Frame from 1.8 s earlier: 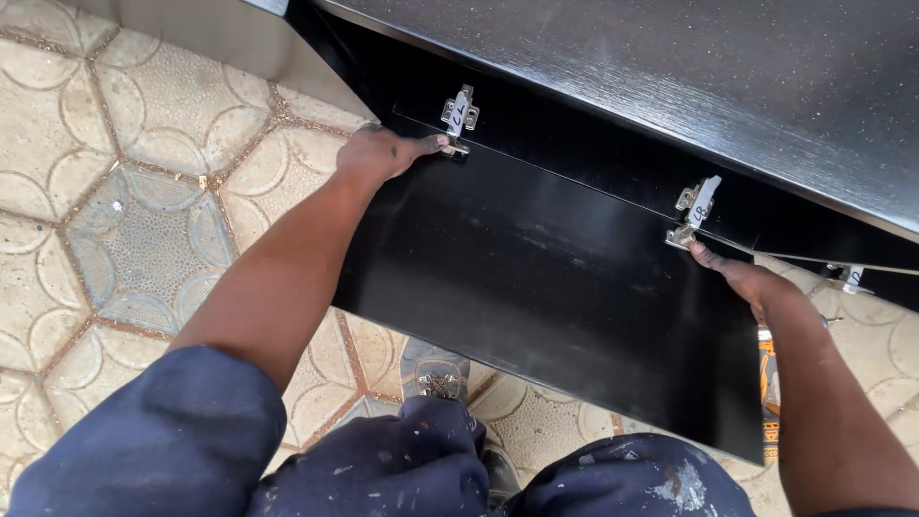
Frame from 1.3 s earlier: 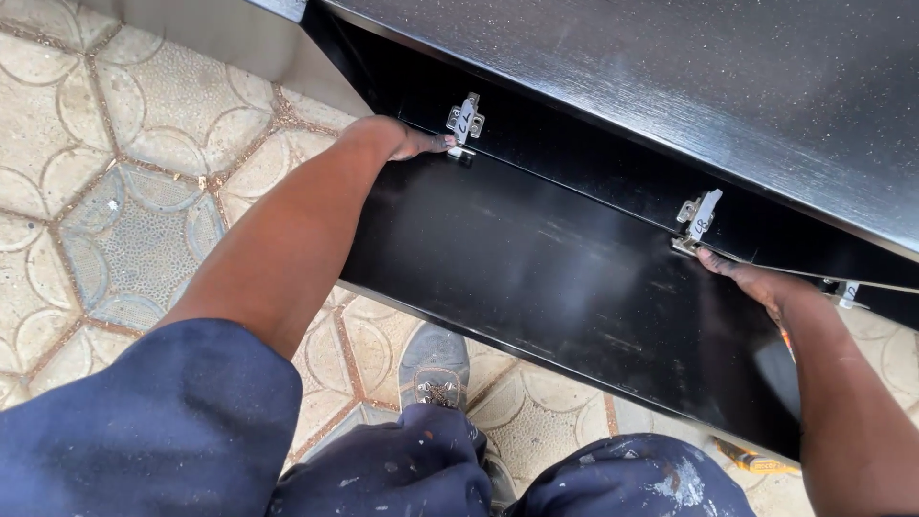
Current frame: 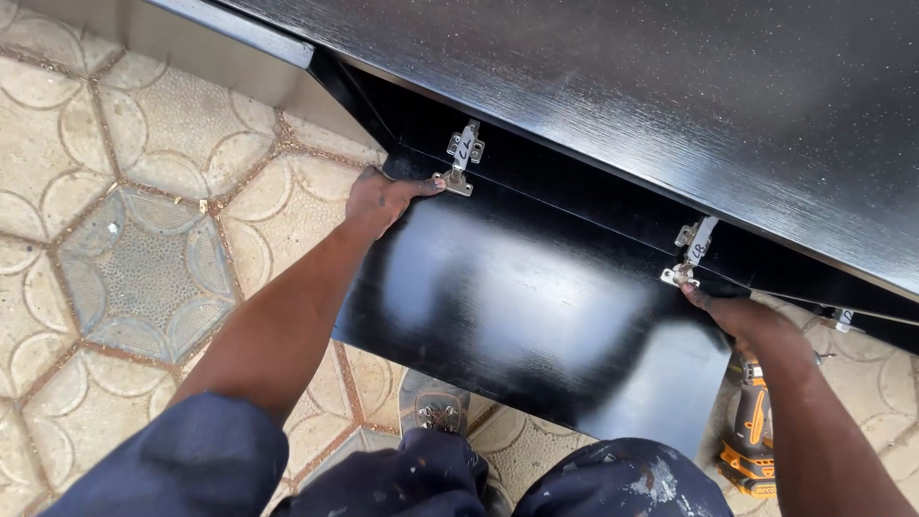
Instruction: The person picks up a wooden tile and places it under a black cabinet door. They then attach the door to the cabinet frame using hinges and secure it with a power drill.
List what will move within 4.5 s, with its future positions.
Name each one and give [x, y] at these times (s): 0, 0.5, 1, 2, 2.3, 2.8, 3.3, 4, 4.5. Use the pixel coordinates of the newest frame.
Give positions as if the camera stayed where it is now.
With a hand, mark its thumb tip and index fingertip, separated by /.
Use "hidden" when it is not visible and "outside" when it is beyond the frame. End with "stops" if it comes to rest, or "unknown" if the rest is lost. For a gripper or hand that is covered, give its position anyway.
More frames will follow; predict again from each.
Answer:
glossy black cabinet door: [538, 304] [523, 297] [524, 293] [520, 298] [520, 293] [521, 296] [523, 290] [537, 296] [537, 296]
left hand: [442, 182]/[389, 182] [408, 188]/[436, 172] [405, 187]/[427, 158] [397, 174]/[404, 162] [394, 169]/[398, 168] [415, 160]/[403, 173] [406, 178]/[398, 186] [408, 168]/[403, 170] [404, 169]/[402, 166]
right hand: [673, 287]/[712, 308] [479, 182]/[482, 168] [473, 177]/[473, 169] [476, 177]/[475, 177] [478, 178]/[479, 184] [480, 179]/[474, 182] [489, 177]/[476, 185] [488, 188]/[476, 180] [501, 194]/[481, 182]

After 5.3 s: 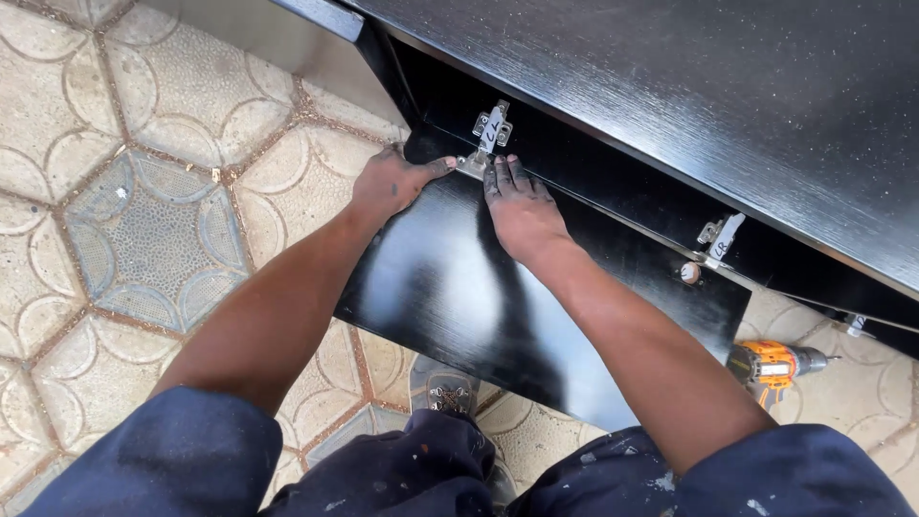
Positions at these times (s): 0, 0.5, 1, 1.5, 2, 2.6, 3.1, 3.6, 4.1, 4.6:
glossy black cabinet door: [538, 284] [520, 282] [519, 278] [525, 281] [523, 290] [549, 301] [548, 295] [493, 278] [523, 299] [568, 312]
orange cordless drill: [768, 373] [768, 373] [768, 373] [768, 373] [768, 373] [768, 373] [768, 373] [769, 405] [865, 472] [865, 472]
metal hinge marked CR: [719, 241] [719, 241] [719, 241] [712, 241] [704, 260] [709, 259] [714, 256] [726, 255] stops
left hand: [422, 166]/[427, 159] [455, 164]/[419, 166] [369, 135]/[391, 157] [441, 149]/[412, 148] [452, 156]/[406, 163] [423, 159]/[380, 168] [422, 146]/[379, 162] [368, 148]/[378, 146] [463, 175]/[384, 143] [651, 85]/[639, 83]
right hand: [513, 211]/[491, 176] [722, 282]/[719, 276] [721, 288]/[752, 313] [745, 247]/[744, 275] [704, 282]/[746, 312] [701, 284]/[737, 310] [705, 282]/[748, 308] [728, 421]/[772, 415] [871, 386]/[872, 384] [795, 162]/[819, 133]

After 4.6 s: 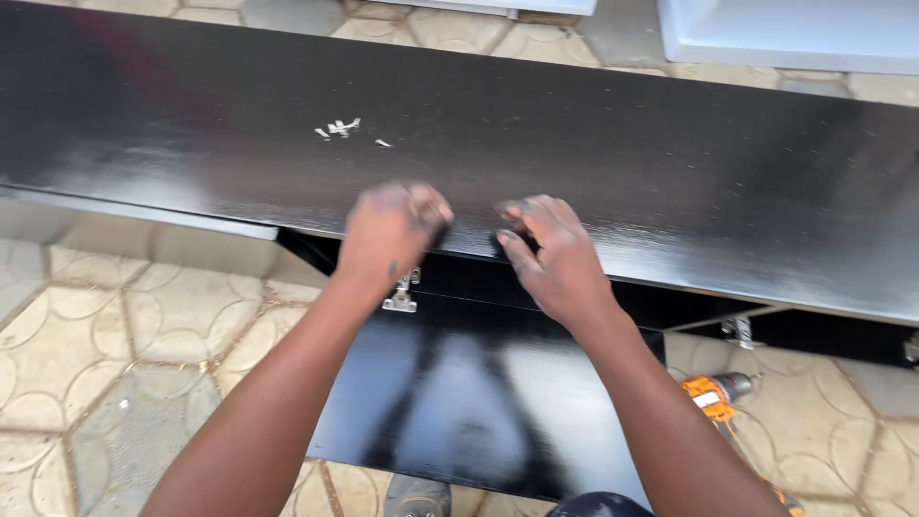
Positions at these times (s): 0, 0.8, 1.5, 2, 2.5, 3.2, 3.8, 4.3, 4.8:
orange cordless drill: [725, 424] [725, 424] [725, 424] [725, 424] [725, 424] [737, 439] [667, 403] [626, 382] [592, 368]
bunch of small silver screws: [342, 129] [342, 135] [403, 138] [576, 332] [606, 367] [606, 388] [555, 343] [526, 329] [503, 327]
left hand: [446, 220]/[445, 222] [388, 144]/[391, 132] [406, 117]/[410, 109] [564, 312]/[569, 302] [605, 347]/[610, 355] [600, 381]/[598, 387] [555, 326]/[557, 339] [528, 310]/[534, 324] [507, 311]/[511, 323]
right hand: [507, 232]/[510, 217] [465, 228]/[465, 213] [539, 211]/[525, 200] [614, 278]/[597, 276] [651, 349]/[641, 346] [705, 437]/[736, 428] [625, 399]/[627, 405] [600, 377]/[600, 369] [571, 372]/[575, 368]

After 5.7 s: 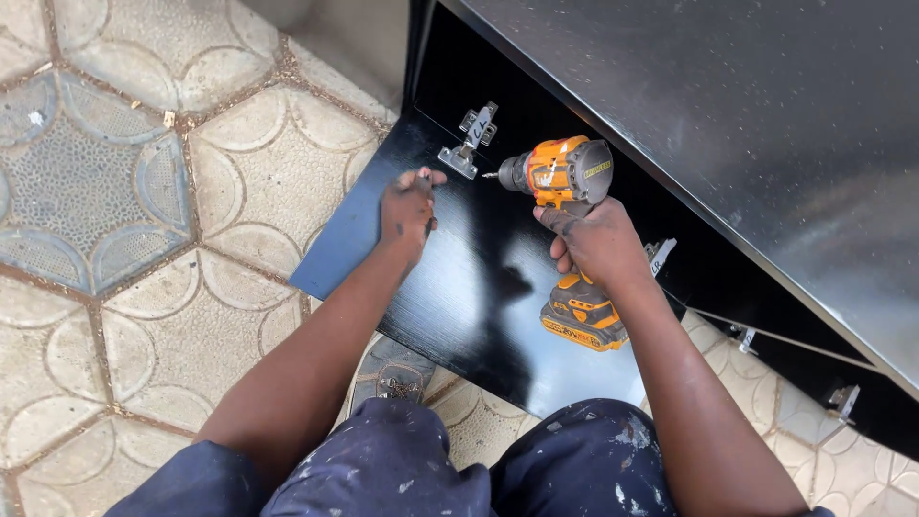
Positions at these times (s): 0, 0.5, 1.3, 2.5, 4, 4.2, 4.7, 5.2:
orange cordless drill: [572, 223] [522, 205] [508, 182] [518, 175] [541, 285] [533, 280] [526, 274] [517, 264]
left hand: [425, 171]/[443, 178] [399, 129]/[389, 141] [428, 140]/[389, 142] [426, 130]/[393, 144] [459, 149]/[472, 167] [455, 146]/[471, 164] [451, 143]/[470, 163] [446, 140]/[470, 174]
right hand: [528, 213]/[542, 252] [509, 203]/[524, 223] [505, 198]/[521, 198] [512, 202]/[530, 203] [518, 254]/[525, 268] [516, 250]/[521, 262] [515, 248]/[519, 260] [507, 237]/[514, 264]

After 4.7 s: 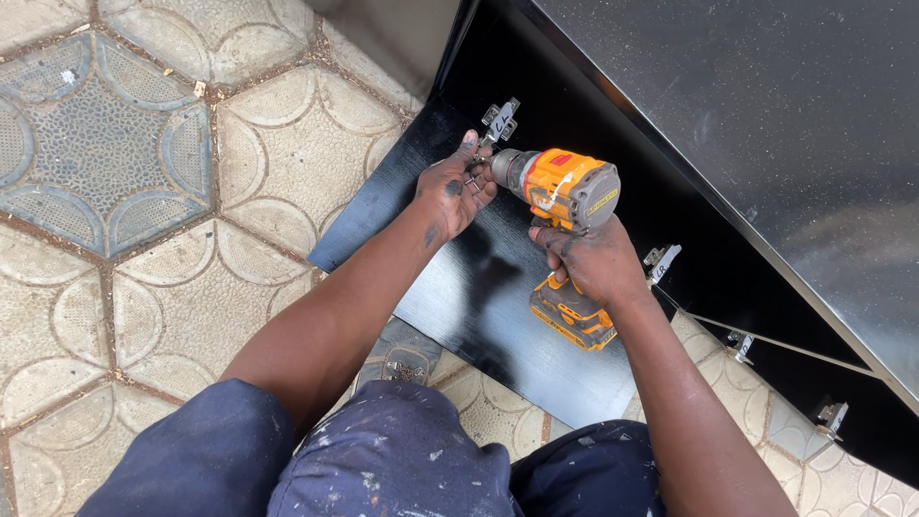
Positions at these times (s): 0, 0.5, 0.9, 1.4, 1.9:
glossy black cabinet door: [488, 269] [488, 269] [490, 264] [484, 253] [485, 249]
orange cordless drill: [569, 233] [563, 229] [552, 198] [535, 175] [540, 167]
left hand: [474, 135]/[490, 156] [468, 132]/[488, 168] [434, 112]/[405, 123] [448, 130]/[408, 140] [452, 136]/[408, 142]
right hand: [534, 234]/[537, 246] [527, 224]/[533, 249] [524, 189]/[522, 192] [507, 173]/[511, 189] [512, 171]/[520, 177]

